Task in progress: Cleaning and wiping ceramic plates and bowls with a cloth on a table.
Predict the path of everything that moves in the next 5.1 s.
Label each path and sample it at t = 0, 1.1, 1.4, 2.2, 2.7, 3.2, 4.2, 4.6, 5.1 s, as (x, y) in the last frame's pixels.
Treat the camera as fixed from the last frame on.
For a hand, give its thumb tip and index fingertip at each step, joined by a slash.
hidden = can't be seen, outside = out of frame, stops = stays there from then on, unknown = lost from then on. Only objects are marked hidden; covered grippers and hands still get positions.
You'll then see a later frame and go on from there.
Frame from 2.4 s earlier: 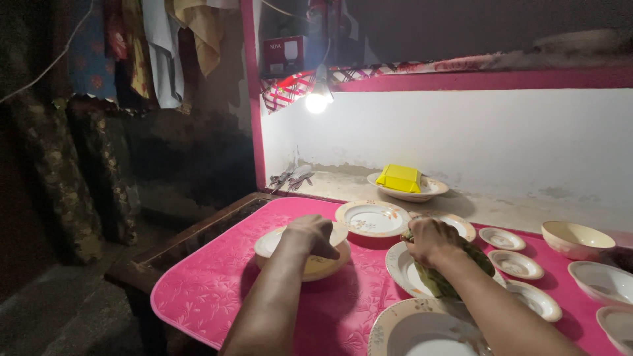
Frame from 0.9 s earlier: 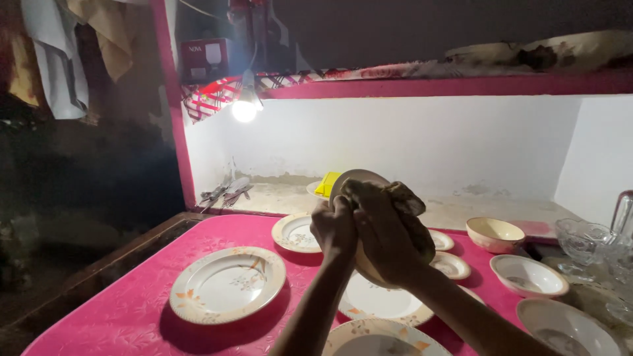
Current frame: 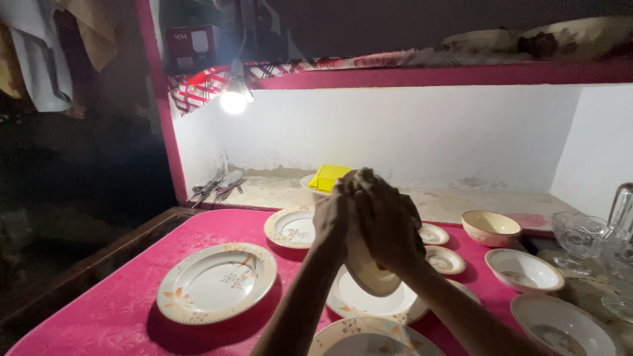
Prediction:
green patterned cloth: (396, 206) (389, 251) (364, 272) (391, 253) (402, 220) (395, 255) (399, 228) (392, 250) (364, 224)
floral plate with beige rim: (368, 242) (384, 206) (339, 185) (362, 208) (377, 242) (355, 207) (336, 210) (320, 225) (334, 217)
left hand: (331, 181)/(353, 194) (381, 162)/(377, 200) (324, 165)/(343, 180) (316, 172)/(341, 207) (354, 173)/(357, 212) (303, 180)/(326, 209) (316, 201)/(327, 203) (275, 207)/(291, 209) (312, 188)/(326, 204)
right hand: (358, 201)/(358, 178) (400, 186)/(382, 186) (370, 206)/(363, 195) (389, 198)/(384, 194) (400, 185)/(397, 163) (406, 204)/(395, 216) (361, 237)/(351, 225) (388, 234)/(392, 225) (332, 236)/(323, 224)

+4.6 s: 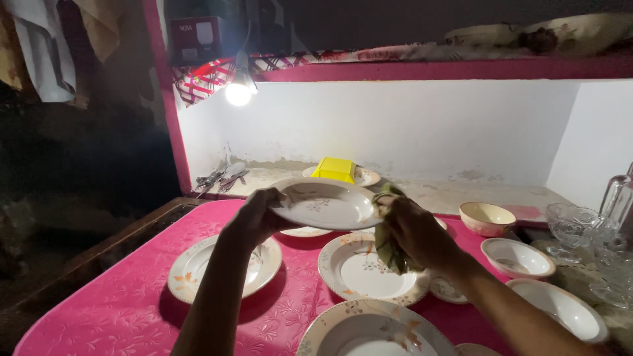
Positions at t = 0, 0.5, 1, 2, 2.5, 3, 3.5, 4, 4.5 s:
green patterned cloth: (392, 235) (365, 210) (363, 204) (363, 280) (361, 281) (366, 275) (329, 214) (387, 217) (392, 230)
floral plate with beige rim: (326, 205) (340, 198) (336, 205) (281, 268) (281, 270) (267, 272) stops
floral plate with beige rim: (225, 267) (225, 267) (225, 267) (210, 281) (191, 272) (161, 235) (330, 229) (384, 246) (366, 236)
left hand: (279, 193)/(295, 196) (316, 175)/(329, 191) (300, 177)/(318, 190) (219, 240)/(228, 266) (163, 255)/(145, 260) (130, 218)/(113, 223) (288, 199)/(281, 203) (342, 202)/(342, 203) (318, 177)/(326, 184)
right hand: (389, 220)/(392, 212) (335, 221)/(326, 209) (335, 233)/(323, 223) (341, 244)/(335, 250) (343, 245)/(339, 254) (344, 238)/(353, 233) (316, 210)/(317, 188) (398, 217)/(390, 200) (403, 229)/(390, 220)

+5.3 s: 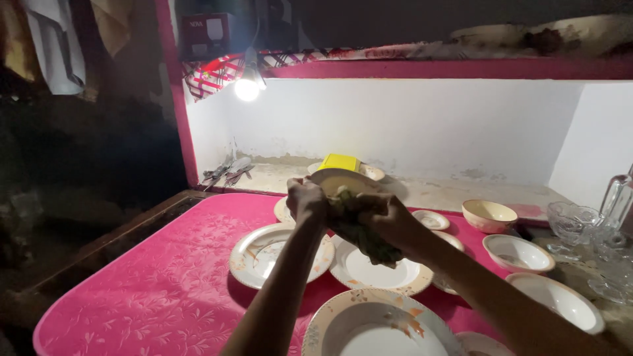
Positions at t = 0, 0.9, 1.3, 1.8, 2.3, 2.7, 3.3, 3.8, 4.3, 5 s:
green patterned cloth: (358, 225) (347, 159) (350, 212) (399, 132) (360, 153) (343, 229) (405, 191) (337, 224) (326, 243) (327, 272)
floral plate with beige rim: (348, 198) (397, 215) (334, 206) (361, 181) (352, 207) (319, 184) (388, 196) (322, 177) (296, 217) (247, 291)
left hand: (307, 178)/(308, 183) (338, 174)/(344, 172) (296, 190)/(298, 190) (351, 172)/(342, 187) (315, 164)/(328, 181) (300, 156)/(315, 174) (381, 153)/(375, 184) (318, 164)/(319, 183) (297, 217)/(298, 239) (262, 319)/(250, 322)
right hand: (358, 218)/(347, 210) (354, 176)/(339, 173) (345, 234)/(344, 222) (389, 153)/(385, 131) (350, 184)/(349, 166) (349, 215)/(356, 212) (409, 170)/(402, 168) (333, 203)/(341, 171) (328, 197)/(318, 191) (315, 215)/(325, 221)

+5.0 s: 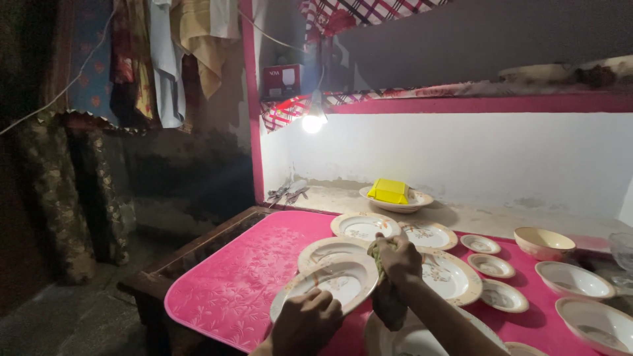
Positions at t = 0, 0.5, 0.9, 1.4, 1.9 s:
green patterned cloth: (388, 287) (443, 273) (449, 247) (441, 231) (428, 243)
floral plate with beige rim: (326, 290) (330, 304) (343, 303) hidden hidden
left hand: (338, 315)/(328, 316) (335, 341)/(328, 339) (385, 283)/(358, 263) (391, 203)/(392, 204) (391, 197)/(384, 202)
right hand: (378, 236)/(386, 242) (420, 230)/(434, 229) (427, 207)/(440, 202) (429, 201)/(431, 194) (410, 207)/(425, 209)

